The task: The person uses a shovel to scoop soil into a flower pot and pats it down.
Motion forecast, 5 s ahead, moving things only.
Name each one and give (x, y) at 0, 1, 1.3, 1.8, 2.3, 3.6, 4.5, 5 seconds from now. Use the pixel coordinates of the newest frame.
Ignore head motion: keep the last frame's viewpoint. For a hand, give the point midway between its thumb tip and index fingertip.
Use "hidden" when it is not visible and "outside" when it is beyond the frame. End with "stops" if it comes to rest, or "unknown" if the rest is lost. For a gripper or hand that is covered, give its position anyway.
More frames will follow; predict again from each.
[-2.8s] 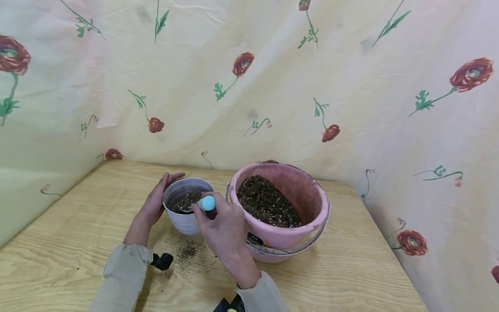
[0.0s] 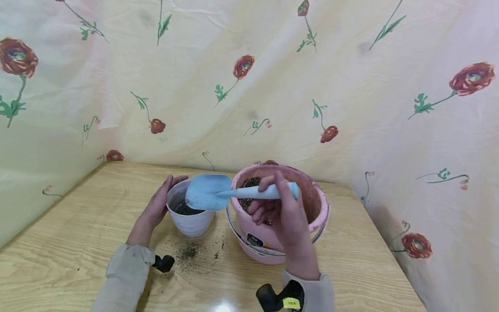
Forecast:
light blue garden trowel: (235, 192) (304, 191) (312, 202) (316, 208) (305, 205) (304, 208) (292, 217) (286, 218)
right hand: (275, 184) (333, 184) (345, 191) (350, 190) (330, 190) (333, 189) (311, 211) (297, 218)

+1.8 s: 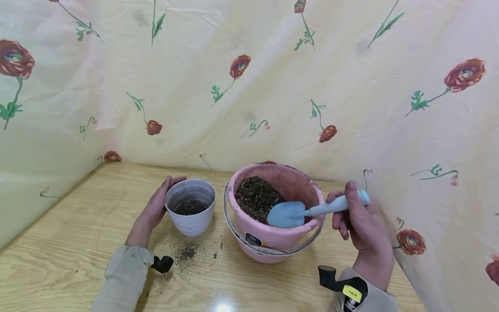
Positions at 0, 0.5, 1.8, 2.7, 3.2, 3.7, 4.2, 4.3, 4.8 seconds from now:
light blue garden trowel: (312, 211) (300, 209) (299, 212) (285, 221) (280, 223) (263, 210) stops
left hand: (186, 177) (187, 177) (214, 169) (241, 182) stops
right hand: (348, 193) (326, 193) (329, 192) (306, 215) (292, 222) (274, 208) stops

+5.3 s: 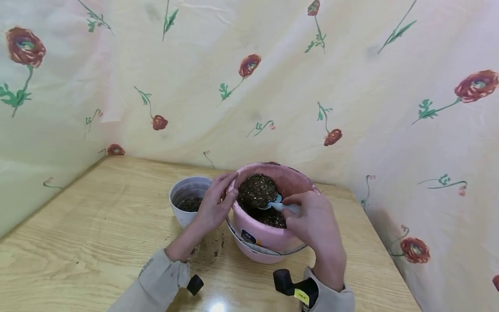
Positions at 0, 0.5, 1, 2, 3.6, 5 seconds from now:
light blue garden trowel: (278, 205) (293, 199) (292, 189) (290, 192) (287, 193) (267, 189)
left hand: (245, 181) (241, 176) (224, 166) (201, 158) stops
right hand: (291, 207) (311, 204) (314, 196) (312, 199) (304, 199) (284, 197)

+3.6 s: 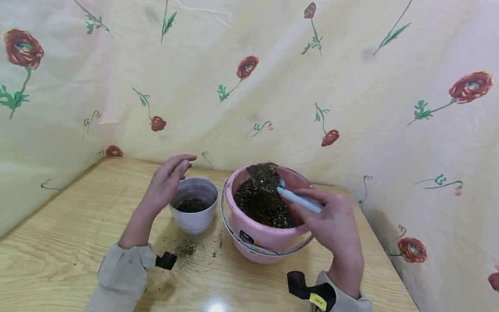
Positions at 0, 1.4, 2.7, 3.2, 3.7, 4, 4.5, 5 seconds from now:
light blue garden trowel: (284, 192) (264, 188) (219, 197) (208, 202) (200, 207) (200, 209) stops
left hand: (200, 159) (199, 161) (192, 168) (191, 168) (192, 169) stops
right hand: (301, 199) (281, 196) (233, 204) (222, 208) (213, 215) (212, 221) (214, 222) (212, 215)

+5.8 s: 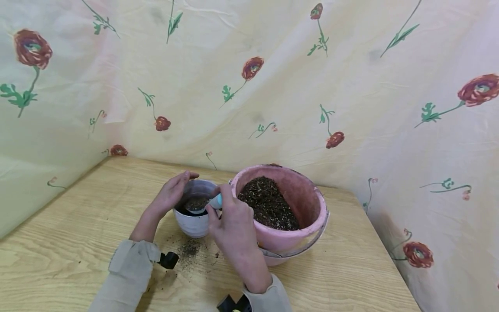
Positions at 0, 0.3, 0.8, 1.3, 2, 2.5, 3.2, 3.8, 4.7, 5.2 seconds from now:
light blue garden trowel: (207, 205) (208, 205) (214, 198) (229, 189) (273, 184) (292, 186) (305, 194) (311, 195) (302, 195) (292, 202)
left hand: (202, 174) (202, 174) (202, 174) (200, 171) (208, 169) (220, 170) (233, 174) (245, 180) stops
right hand: (218, 201) (223, 198) (232, 193) (261, 183) (311, 181) (331, 183) (339, 188) (336, 190) (324, 188) (313, 190)

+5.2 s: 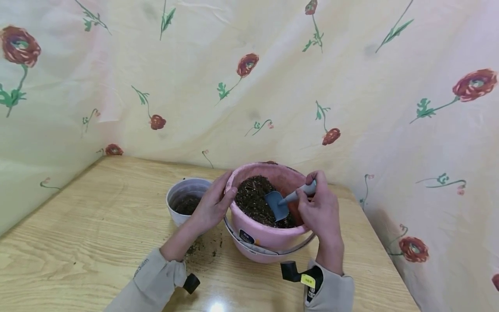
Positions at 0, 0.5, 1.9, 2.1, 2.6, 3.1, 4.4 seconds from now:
light blue garden trowel: (288, 199) (286, 201) (272, 202) (272, 201) (268, 211) (267, 205) (284, 192)
right hand: (309, 188) (309, 187) (306, 184) (302, 186) (284, 212) (285, 205) (304, 195)

